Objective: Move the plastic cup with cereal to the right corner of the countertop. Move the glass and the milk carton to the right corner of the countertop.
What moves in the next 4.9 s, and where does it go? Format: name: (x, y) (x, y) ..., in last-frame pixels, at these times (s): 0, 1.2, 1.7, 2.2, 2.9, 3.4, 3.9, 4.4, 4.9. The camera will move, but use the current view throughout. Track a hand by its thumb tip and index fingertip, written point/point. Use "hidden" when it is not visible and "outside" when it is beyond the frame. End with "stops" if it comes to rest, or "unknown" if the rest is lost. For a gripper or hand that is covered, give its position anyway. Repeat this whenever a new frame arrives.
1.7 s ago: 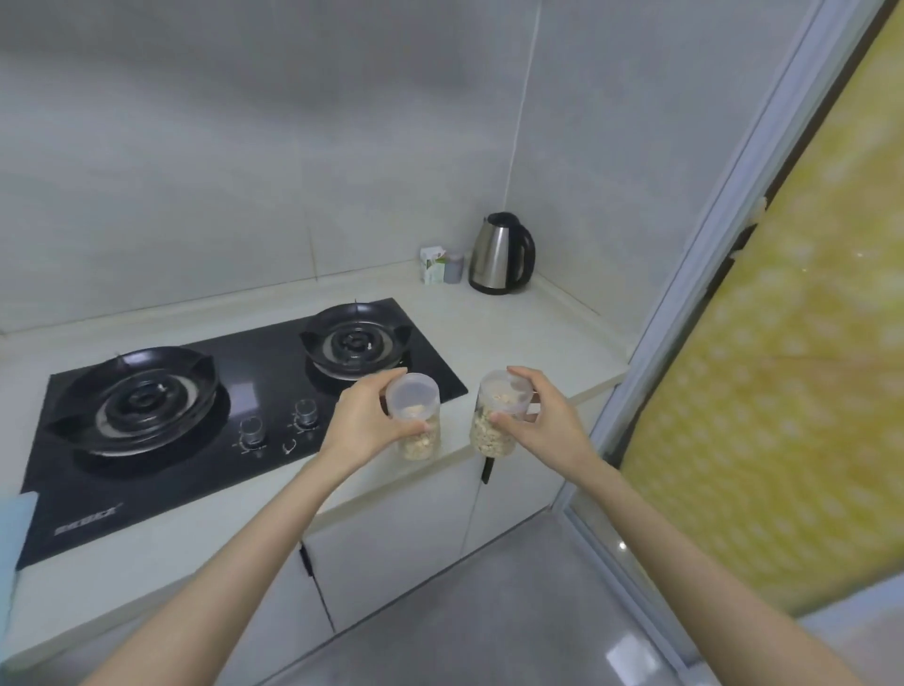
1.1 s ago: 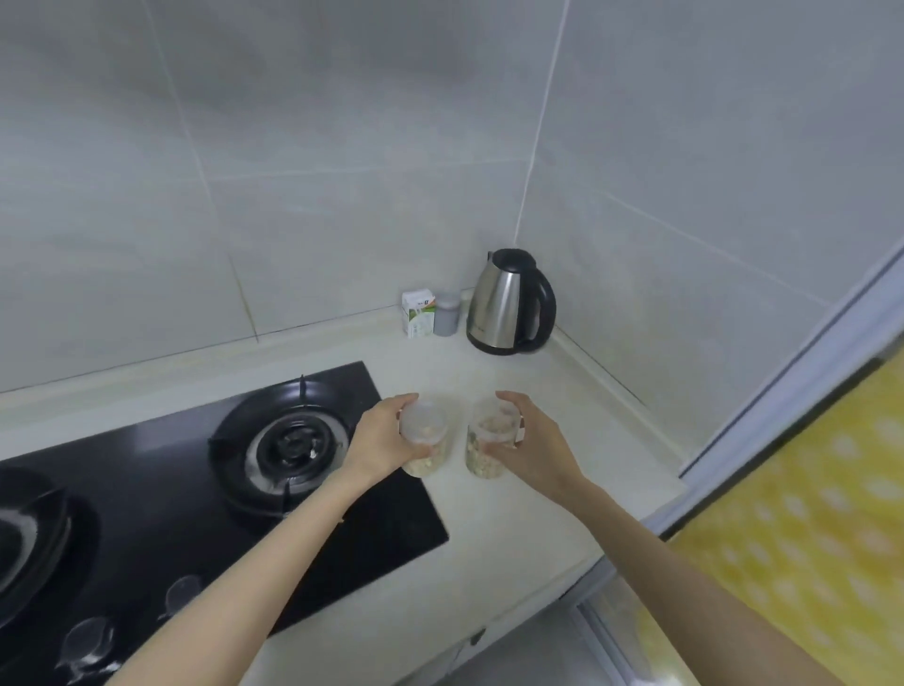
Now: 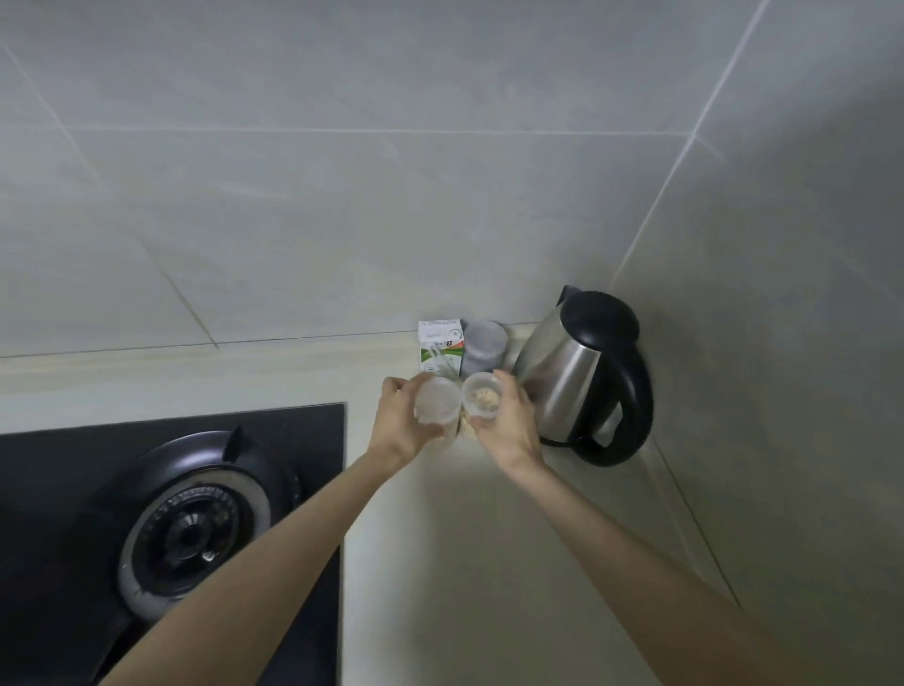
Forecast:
clear plastic cup with cereal: (438, 406) (445, 372) stops
clear plastic cup with cereal: (482, 399) (488, 376) stops
left hand: (447, 431)/(433, 376) (344, 424)/(331, 380) outside unknown
right hand: (471, 418)/(490, 376) (417, 421)/(408, 387) outside unknown

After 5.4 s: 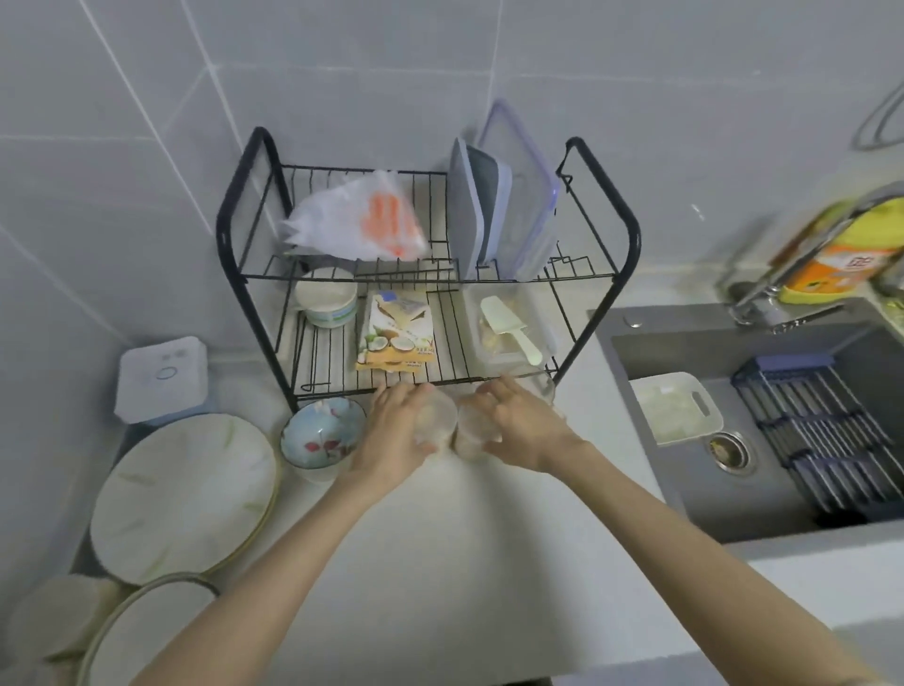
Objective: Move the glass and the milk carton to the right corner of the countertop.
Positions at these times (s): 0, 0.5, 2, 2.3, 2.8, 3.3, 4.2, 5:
clear plastic cup with cereal: (435, 421) (532, 451) hidden hidden hidden hidden hidden hidden
clear plastic cup with cereal: (476, 426) (597, 470) hidden hidden hidden hidden hidden hidden
left hand: (434, 441)/(433, 387) (547, 485)/(542, 409) unknown
right hand: (481, 441)/(463, 392) (586, 485)/(602, 419) unknown

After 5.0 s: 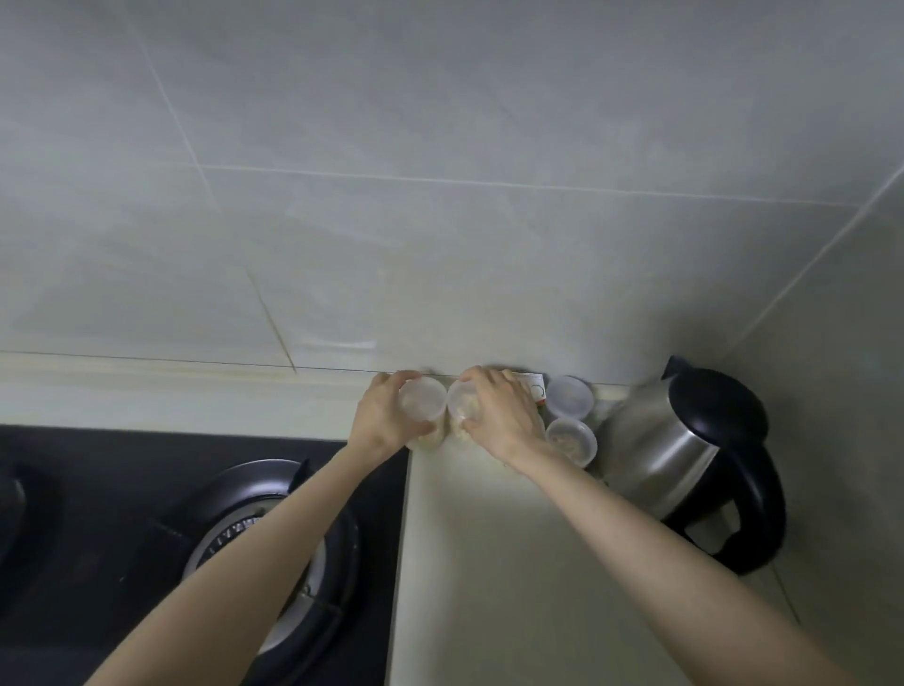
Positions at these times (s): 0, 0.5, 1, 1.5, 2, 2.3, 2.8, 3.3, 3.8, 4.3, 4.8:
left hand: (435, 424)/(421, 377) (433, 409)/(419, 358) (303, 451)/(294, 394) outside unknown
right hand: (464, 418)/(461, 380) (466, 400)/(461, 370) (358, 429)/(354, 376) outside unknown

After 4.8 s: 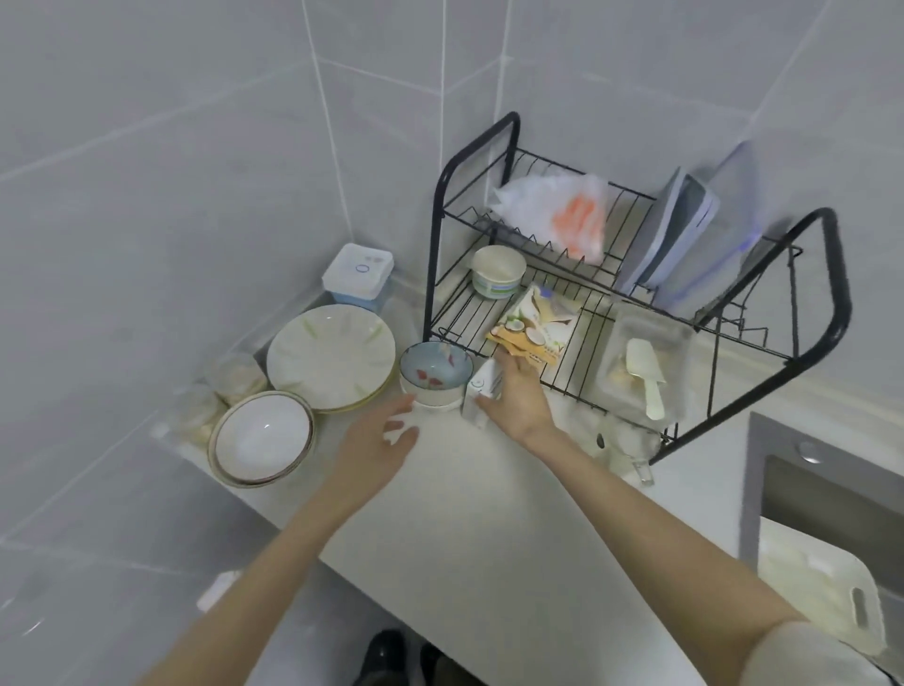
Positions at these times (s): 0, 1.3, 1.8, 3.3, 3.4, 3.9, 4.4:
small white milk carton: (483, 389) (497, 443) (497, 443) hidden hidden hidden hidden
left hand: (413, 427)/(412, 397) (493, 452)/(508, 418) (506, 454)/(509, 420) unknown
right hand: (475, 396)/(496, 349) (630, 477)/(649, 469) (636, 466)/(625, 481) unknown

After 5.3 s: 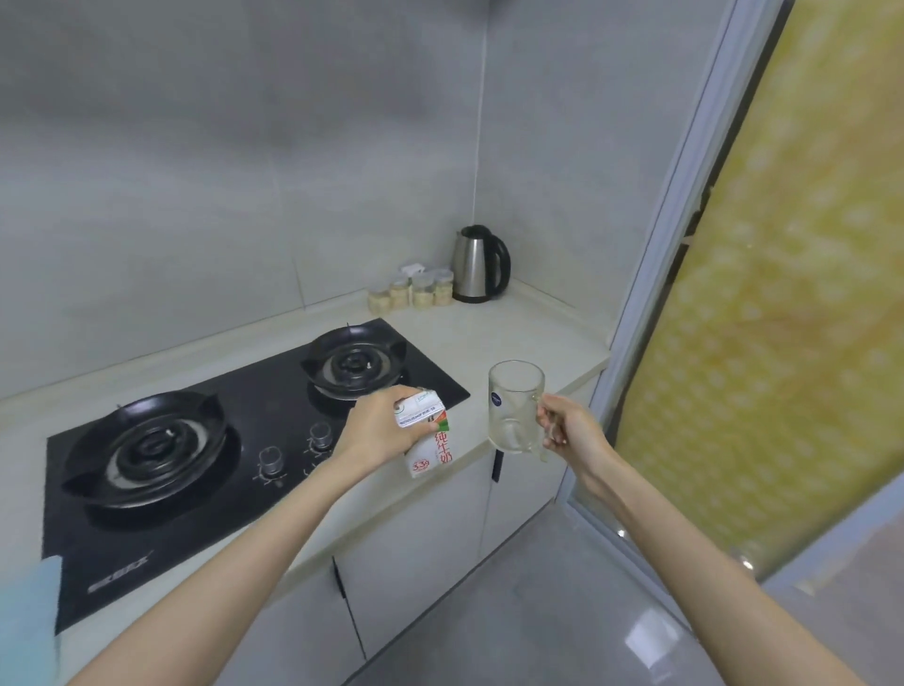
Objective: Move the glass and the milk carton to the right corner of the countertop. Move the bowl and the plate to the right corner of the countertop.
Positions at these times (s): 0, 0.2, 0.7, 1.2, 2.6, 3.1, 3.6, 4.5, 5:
small white milk carton: (424, 431) (439, 387) (436, 325) (421, 307) (396, 294) (396, 294) hidden hidden hidden
clear glass mug: (516, 407) (513, 361) (481, 298) (457, 282) (427, 274) (436, 262) hidden hidden hidden
left hand: (438, 424)/(430, 393) (449, 380)/(442, 357) (442, 318)/(430, 306) (425, 302)/(413, 294) (392, 279)/(383, 270) (358, 309)/(349, 299) (262, 598)/(225, 592) unknown
right hand: (544, 400)/(542, 414) (537, 362)/(537, 371) (495, 310)/(497, 315) (465, 297)/(468, 300) (432, 288)/(434, 288) (391, 303)/(386, 302) (297, 498)/(288, 504) unknown

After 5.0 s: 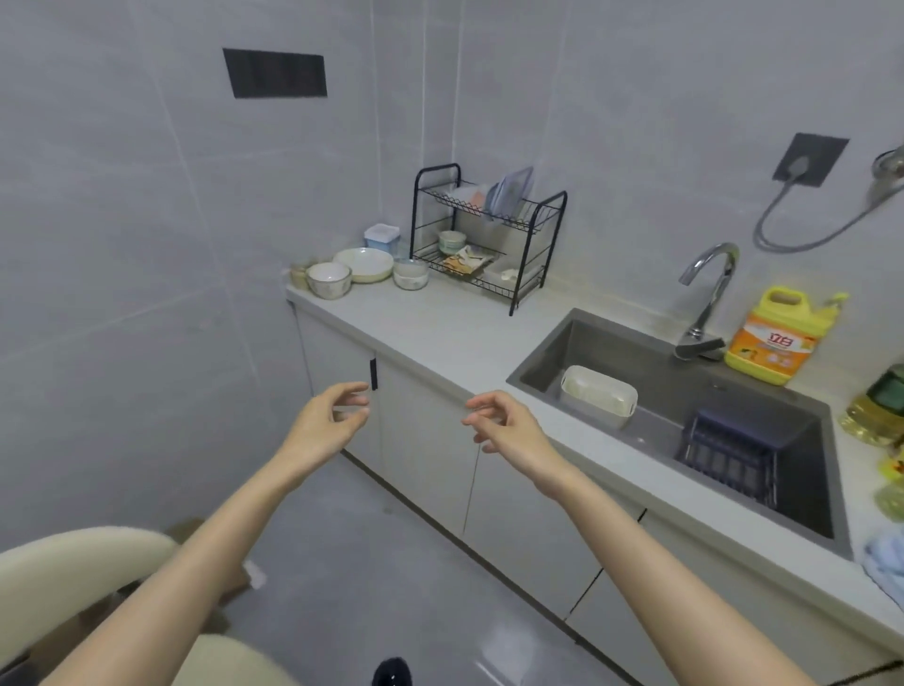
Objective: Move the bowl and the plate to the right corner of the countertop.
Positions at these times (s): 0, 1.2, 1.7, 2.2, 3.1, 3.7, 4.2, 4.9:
stacked white bowls with red rim: (329, 280) (329, 280) (330, 279) (353, 274) (479, 328) (647, 564) outside hidden
left hand: (367, 406)/(370, 385) (299, 259)/(299, 263) (311, 270)/(313, 274) (331, 263)/(337, 265) (458, 300)/(466, 310) (630, 489)/(642, 509) outside unknown
right hand: (471, 416)/(466, 407) (346, 262)/(347, 265) (340, 272)/(344, 274) (357, 269)/(365, 272) (470, 332)/(489, 341) (620, 591)/(649, 614) outside unknown

